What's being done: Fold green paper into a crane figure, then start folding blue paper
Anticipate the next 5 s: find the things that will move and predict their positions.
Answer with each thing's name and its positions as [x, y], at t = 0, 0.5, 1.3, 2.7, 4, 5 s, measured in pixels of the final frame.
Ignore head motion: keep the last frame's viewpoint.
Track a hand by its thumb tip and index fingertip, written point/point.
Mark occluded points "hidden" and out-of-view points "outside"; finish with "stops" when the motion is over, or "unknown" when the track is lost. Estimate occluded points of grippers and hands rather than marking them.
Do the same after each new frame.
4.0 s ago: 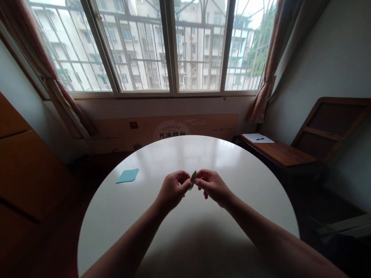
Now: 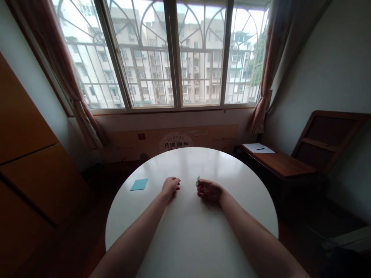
folded green paper: [198, 181] [190, 180] [190, 179] [189, 181] [189, 184] [189, 185]
left hand: [182, 180]/[180, 179] [187, 182]/[189, 184] [187, 183]/[187, 183] [186, 184]/[187, 185] [191, 186]/[189, 190] [190, 186]/[190, 190]
right hand: [198, 179]/[195, 181] [188, 181]/[189, 184] [189, 182]/[189, 181] stops

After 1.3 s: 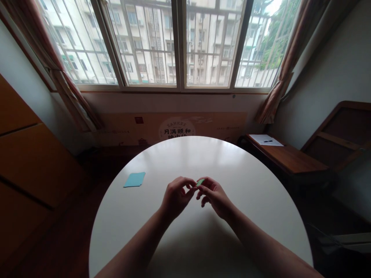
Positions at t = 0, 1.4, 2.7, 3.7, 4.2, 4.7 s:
left hand: [195, 187]/[195, 187] [193, 189]/[195, 189] [200, 191]/[197, 195] [199, 191]/[198, 195] stops

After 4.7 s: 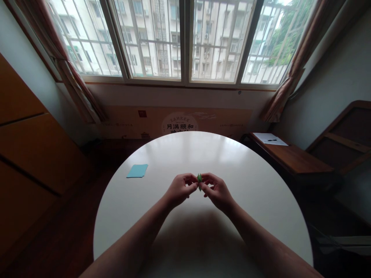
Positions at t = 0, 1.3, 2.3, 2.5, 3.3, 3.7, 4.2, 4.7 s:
left hand: [199, 185]/[200, 185] [201, 178]/[199, 180] stops

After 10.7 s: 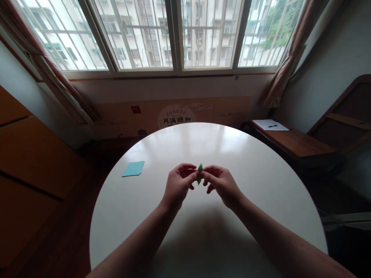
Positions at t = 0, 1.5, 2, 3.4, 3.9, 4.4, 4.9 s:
left hand: [202, 172]/[197, 170] [202, 172]/[198, 172] [202, 172]/[197, 173] [201, 172]/[200, 175] [203, 174]/[202, 175] [202, 174]/[200, 173] [200, 173]/[201, 172]
right hand: [200, 173]/[200, 175] [201, 174]/[201, 174] [201, 174]/[205, 167] [199, 173]/[199, 174] [202, 172]/[202, 173] [202, 172]/[198, 172] [201, 172]/[197, 171]

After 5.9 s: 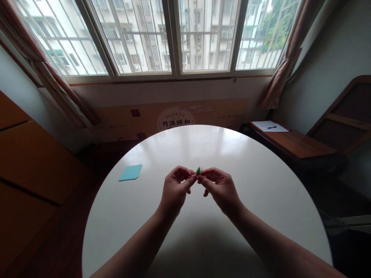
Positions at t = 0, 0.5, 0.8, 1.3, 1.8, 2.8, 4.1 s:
left hand: [198, 176]/[191, 178] [199, 174]/[190, 178] [199, 175]/[189, 178] [199, 175]/[190, 176] [198, 176]/[197, 174] [197, 177]/[199, 165] [197, 177]/[197, 178]
right hand: [198, 178]/[198, 177] [198, 176]/[202, 169] [197, 176]/[196, 176] stops

